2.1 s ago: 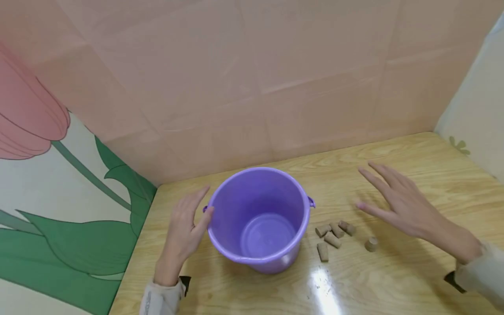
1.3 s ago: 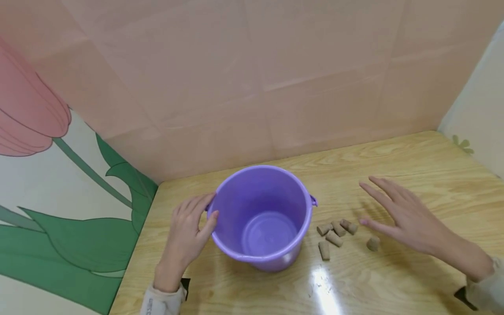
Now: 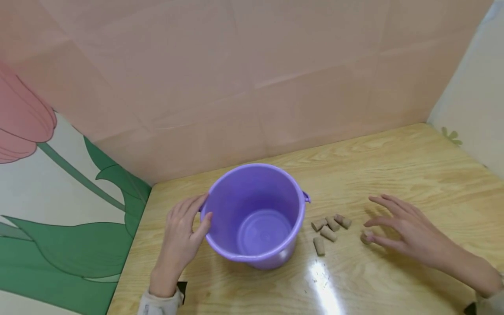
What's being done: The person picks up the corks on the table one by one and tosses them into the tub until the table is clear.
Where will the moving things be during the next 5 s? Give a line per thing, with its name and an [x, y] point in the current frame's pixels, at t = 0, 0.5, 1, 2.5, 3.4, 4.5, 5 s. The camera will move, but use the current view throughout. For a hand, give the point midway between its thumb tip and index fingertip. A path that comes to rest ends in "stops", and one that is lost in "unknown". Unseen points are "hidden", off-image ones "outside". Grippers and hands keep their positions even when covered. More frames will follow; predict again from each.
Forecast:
brown cork stopper: [367, 237] [367, 236] [355, 224] [305, 186] [277, 202] [279, 234] [279, 234]
right hand: [376, 235] [377, 237] [368, 224] [319, 186] [288, 202] [290, 203] [315, 195]

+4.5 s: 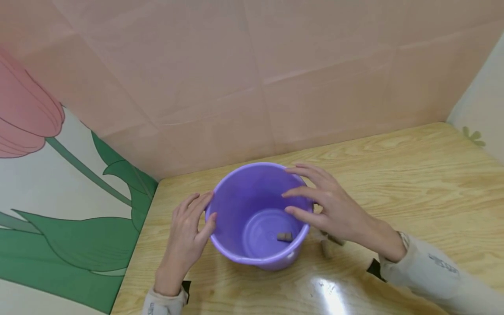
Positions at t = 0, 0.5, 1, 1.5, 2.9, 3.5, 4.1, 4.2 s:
brown cork stopper: [351, 224] [351, 224] [351, 224] [351, 224] [352, 223] [350, 219] [341, 200] hidden
right hand: [296, 205] [323, 197] [343, 198] [355, 207] [359, 224] [358, 220] [350, 202] unknown

